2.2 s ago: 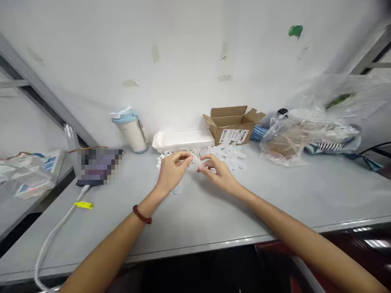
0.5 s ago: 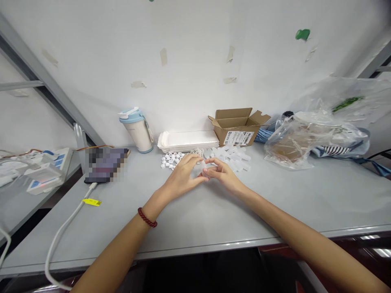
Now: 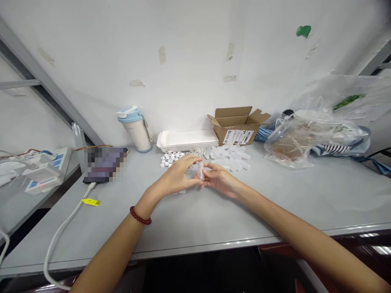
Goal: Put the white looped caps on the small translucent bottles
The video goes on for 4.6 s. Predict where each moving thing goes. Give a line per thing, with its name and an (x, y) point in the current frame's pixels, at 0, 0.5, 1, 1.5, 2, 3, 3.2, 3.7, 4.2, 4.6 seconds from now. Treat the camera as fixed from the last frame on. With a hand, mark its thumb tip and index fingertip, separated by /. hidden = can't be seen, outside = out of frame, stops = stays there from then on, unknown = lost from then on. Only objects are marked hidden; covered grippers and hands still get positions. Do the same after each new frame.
small translucent bottle: (200, 172) (191, 180) (190, 183) stops
left hand: (203, 180)/(206, 161) (195, 190)/(195, 175) (193, 192)/(195, 180) (192, 195)/(192, 179) (188, 162)/(191, 162) (180, 157)/(188, 148) (179, 159)/(188, 147) (182, 161)/(193, 159) (184, 163)/(193, 161) (183, 164)/(192, 164)
right hand: (201, 170)/(198, 168) (198, 177)/(199, 178) (197, 185)/(193, 183) (196, 188)/(191, 185) (205, 175)/(202, 176) (224, 170)/(219, 166) (223, 169)/(218, 165) (218, 169)/(214, 165) (215, 170)/(212, 167) (214, 172)/(211, 167)

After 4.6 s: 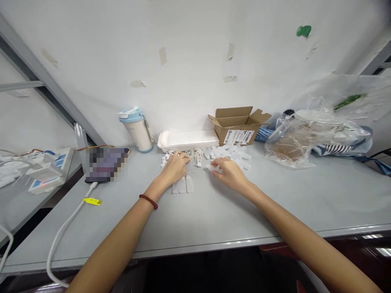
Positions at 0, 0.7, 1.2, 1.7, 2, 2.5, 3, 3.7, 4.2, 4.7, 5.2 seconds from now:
small translucent bottle: (211, 167) (208, 165) (207, 164) (208, 164) (208, 164) (205, 167) (204, 165) (205, 166) (199, 178) (196, 182) (195, 182)
white looped cap: hidden (187, 158) (200, 162) (203, 162) (205, 161) (201, 163) (200, 160) (202, 159) (197, 169) (196, 171) (194, 173)
left hand: (183, 164)/(192, 164) (188, 160)/(197, 146) (198, 167)/(207, 158) (202, 170)/(209, 160) (203, 169)/(210, 161) (206, 163)/(203, 165) (201, 163)/(203, 158) (206, 174)/(208, 164) (199, 186)/(199, 175) (194, 189)/(195, 180) (197, 184)/(195, 179)
right hand: (215, 171)/(212, 167) (209, 167)/(208, 161) (209, 165)/(208, 157) (208, 166)/(204, 156) (208, 163)/(207, 158) (203, 173)/(205, 163) (204, 171)/(201, 160) (204, 168)/(205, 162) (202, 177)/(201, 177) (202, 184)/(199, 180) (202, 186)/(199, 183)

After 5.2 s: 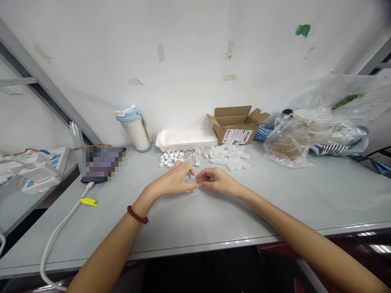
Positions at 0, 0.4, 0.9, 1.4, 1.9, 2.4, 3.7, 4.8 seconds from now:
small translucent bottle: hidden hidden hidden (215, 162) (210, 160) (208, 160) stops
left hand: (195, 184)/(194, 178) (182, 159)/(190, 160) (184, 163)/(192, 162) (179, 158)/(188, 152) (176, 157)/(185, 141) (180, 158)/(189, 148) (187, 161)/(193, 159) (199, 167)/(207, 158)
right hand: (201, 185)/(198, 183) (206, 170)/(202, 171) (220, 162)/(214, 160) (221, 165)/(216, 162) (212, 163)/(210, 159) (210, 164)/(208, 160) (206, 164)/(207, 160) (207, 164)/(206, 158)

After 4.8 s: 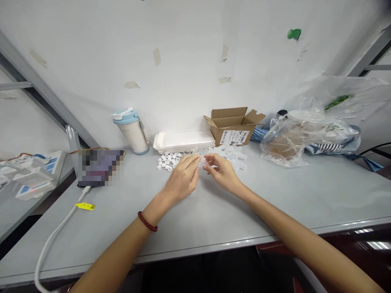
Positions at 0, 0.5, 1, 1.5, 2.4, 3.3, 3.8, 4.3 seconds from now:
small translucent bottle: (203, 162) (208, 161) (203, 164) (197, 172) (197, 185) (197, 185) stops
white looped cap: (200, 159) (206, 155) (201, 157) (199, 165) (196, 176) stops
left hand: (197, 169)/(205, 159) (202, 175)/(211, 159) (205, 174)/(206, 158) (201, 180)/(201, 166) (182, 188)/(179, 172) (176, 199)/(179, 182) (179, 193)/(179, 177) (178, 194)/(179, 174)
right hand: (204, 166)/(203, 159) (207, 160)/(206, 154) (203, 164)/(205, 162) (199, 171)/(200, 168) (200, 183)/(200, 177) (199, 185)/(199, 176) (198, 181)/(199, 174) (199, 180)/(199, 173)

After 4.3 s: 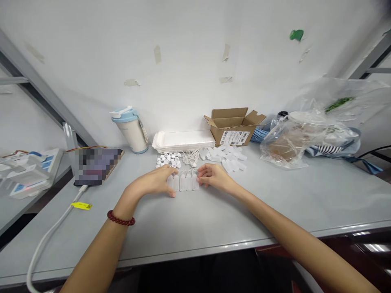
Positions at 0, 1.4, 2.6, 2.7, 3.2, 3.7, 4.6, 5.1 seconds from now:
white looped cap: hidden hidden hidden hidden hidden hidden (183, 157) (190, 155)
left hand: (176, 194)/(178, 174) (191, 163)/(193, 163) (180, 154)/(183, 154) (184, 159)/(189, 160) (186, 167)/(197, 167) (180, 156)/(191, 147) (184, 157)/(193, 144) (190, 155)/(196, 155)
right hand: (198, 181)/(198, 173) (203, 171)/(202, 167) (215, 158)/(207, 154) (216, 159)/(207, 155) (212, 162)/(203, 158) (211, 164)/(201, 161) (211, 155)/(208, 155) (210, 165)/(209, 167)

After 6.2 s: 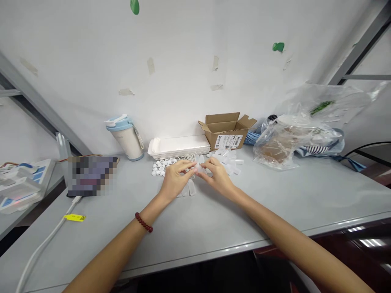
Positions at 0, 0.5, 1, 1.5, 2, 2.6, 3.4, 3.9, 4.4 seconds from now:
small translucent bottle: (199, 168) (201, 163) (203, 164) (203, 165) (202, 168) (200, 174) (198, 184) stops
white looped cap: (196, 165) (196, 164) (198, 164) (199, 164) (200, 163) (198, 168) hidden hidden (195, 177)
left hand: (196, 168)/(200, 163) (191, 170)/(204, 165) (184, 177)/(196, 181) (177, 170)/(192, 158) (206, 184)/(206, 169) (205, 181)/(203, 170) (202, 189)/(200, 181) (200, 191)/(200, 179) (194, 168)/(193, 167)
right hand: (198, 171)/(199, 169) (204, 167)/(199, 157) (205, 167)/(200, 158) (203, 169)/(200, 161) (199, 171)/(203, 167) (201, 170)/(198, 174) (201, 181)/(204, 187) (201, 182)/(201, 186) (202, 178)/(202, 183)

